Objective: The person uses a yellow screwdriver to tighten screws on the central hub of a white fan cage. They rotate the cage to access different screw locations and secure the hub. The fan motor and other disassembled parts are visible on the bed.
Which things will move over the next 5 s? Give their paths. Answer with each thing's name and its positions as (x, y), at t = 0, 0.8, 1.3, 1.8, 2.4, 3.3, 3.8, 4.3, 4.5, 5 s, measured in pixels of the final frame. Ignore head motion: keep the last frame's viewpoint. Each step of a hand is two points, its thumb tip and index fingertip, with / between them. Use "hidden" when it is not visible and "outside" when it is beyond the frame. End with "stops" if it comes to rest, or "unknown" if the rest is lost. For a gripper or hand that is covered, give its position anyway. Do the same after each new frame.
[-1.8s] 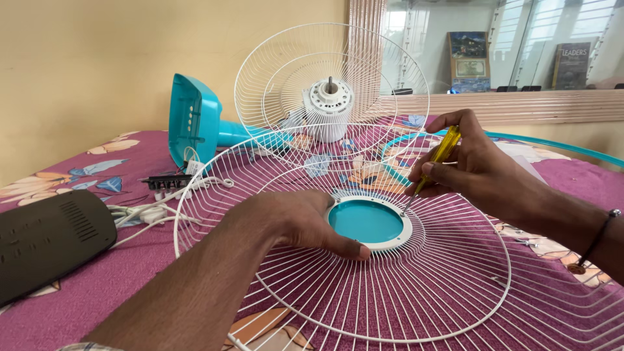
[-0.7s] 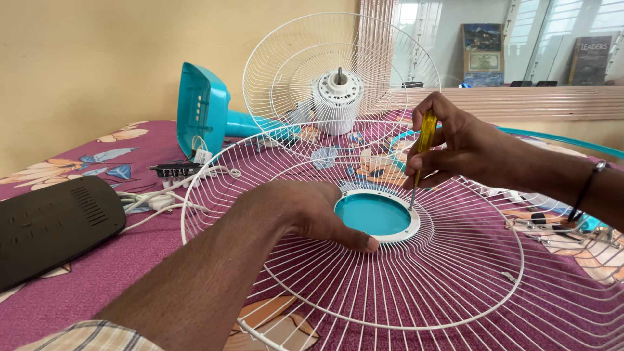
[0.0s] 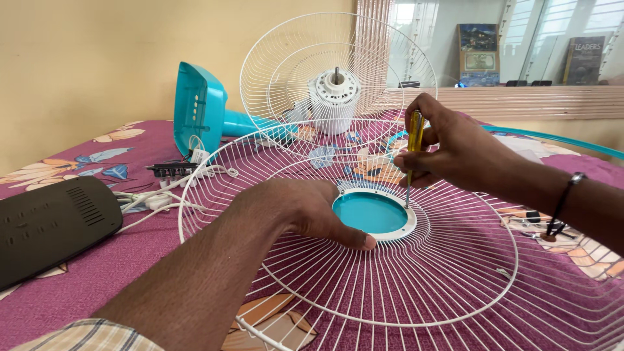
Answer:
yellow screwdriver: (412, 156) (444, 150) (442, 153) (435, 154) (411, 154) (420, 156) (430, 155) (448, 139) (438, 151) (436, 153)
left hand: (376, 248)/(324, 211) (375, 246)/(323, 208) (376, 244)/(327, 205) (376, 246)/(328, 206) (375, 249)/(323, 214) (374, 250)/(324, 213) (376, 248)/(323, 207) (375, 246)/(326, 194) (375, 246)/(324, 203) (372, 247)/(324, 204)
right hand: (393, 152)/(410, 135) (435, 136)/(447, 121) (436, 151)/(442, 116) (428, 153)/(428, 124) (407, 150)/(393, 119) (394, 153)/(420, 134) (405, 150)/(434, 132) (446, 140)/(460, 96) (439, 154)/(437, 115) (436, 153)/(434, 116)

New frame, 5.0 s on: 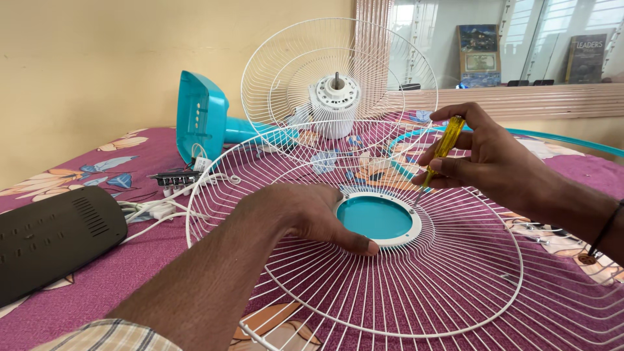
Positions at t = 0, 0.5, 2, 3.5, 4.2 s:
yellow screwdriver: (438, 158) (430, 166) (420, 159) (431, 106) (373, 146)
left hand: (376, 254)/(327, 210) (379, 252)/(326, 213) (378, 254)/(326, 216) (377, 250)/(330, 207) (327, 198)/(333, 196)
right hand: (438, 158)/(435, 121) (424, 169)/(416, 131) (413, 162)/(408, 135) (428, 102)/(437, 71) (373, 135)/(376, 123)

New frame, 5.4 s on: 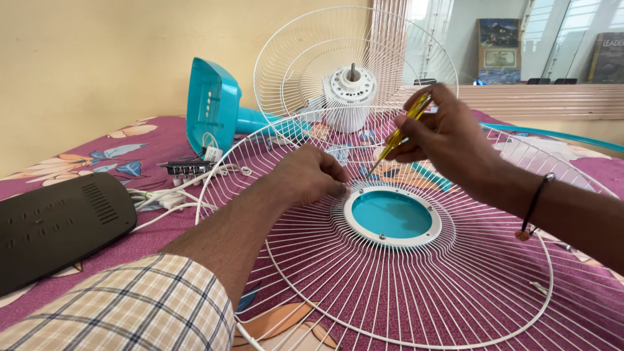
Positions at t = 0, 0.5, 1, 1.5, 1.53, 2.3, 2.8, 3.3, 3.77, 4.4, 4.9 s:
yellow screwdriver: (398, 135) (392, 144) (388, 147) (386, 149) (387, 149) (380, 149) (379, 148) (388, 137) (382, 145) stops
left hand: (345, 194)/(343, 182) (348, 199)/(344, 187) (351, 198)/(344, 187) (351, 201)/(346, 192) stops
right hand: (402, 118)/(405, 112) (400, 125)/(396, 110) (395, 131)/(390, 115) (393, 133)/(389, 117) (393, 134)/(389, 117) (382, 138)/(377, 116) (369, 138)/(390, 143) (398, 126)/(392, 102) (393, 134)/(387, 112) stops

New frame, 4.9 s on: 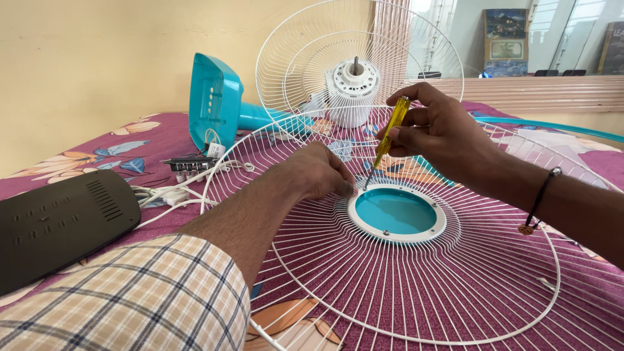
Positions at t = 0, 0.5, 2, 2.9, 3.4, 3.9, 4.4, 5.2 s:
yellow screwdriver: (386, 140) (385, 143) (400, 129) (390, 143) (379, 143) (380, 144) (413, 114) (391, 144)
right hand: (397, 128)/(391, 104) (391, 134)/(389, 105) (410, 121)/(403, 91) (398, 134)/(386, 102) (381, 134)/(365, 102) (370, 136)/(388, 125) (409, 103)/(418, 95) (399, 137)/(395, 110)

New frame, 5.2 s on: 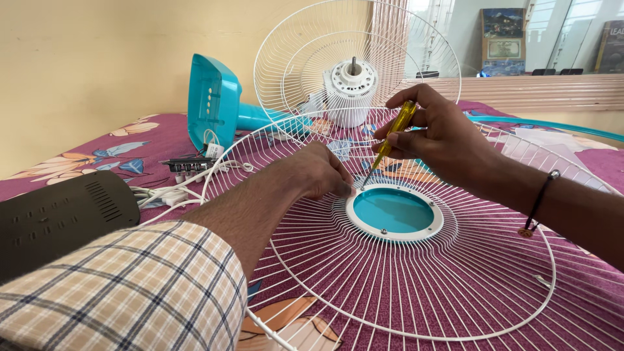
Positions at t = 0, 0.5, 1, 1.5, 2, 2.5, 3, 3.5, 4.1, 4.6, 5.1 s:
yellow screwdriver: (388, 142) (387, 143) (373, 141) (370, 142) (394, 139) (386, 139) stops
right hand: (396, 135)/(393, 109) (391, 135)/(387, 109) (375, 134)/(364, 107) (365, 137)/(370, 111) (388, 126)/(406, 119) (389, 132)/(387, 107) (393, 136)/(387, 104) (384, 134)/(385, 112) (386, 133)/(383, 107) (389, 132)/(386, 103) (382, 133)/(381, 105)

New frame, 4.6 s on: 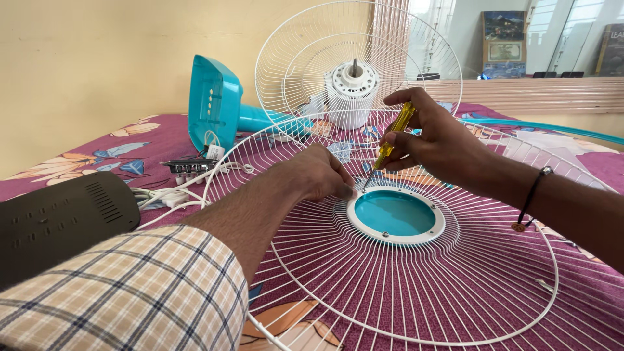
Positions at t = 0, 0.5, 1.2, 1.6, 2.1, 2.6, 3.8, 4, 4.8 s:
yellow screwdriver: (388, 144) (384, 145) (367, 144) (373, 143) (373, 143) (391, 134) (378, 144) (375, 145) (384, 143)
right hand: (390, 133)/(386, 105) (383, 134)/(382, 106) (366, 138)/(357, 119) (366, 134)/(373, 116) (359, 136)/(377, 117) (387, 118)/(399, 111) (378, 133)/(382, 124) (374, 136)/(379, 124) (377, 137)/(395, 121)

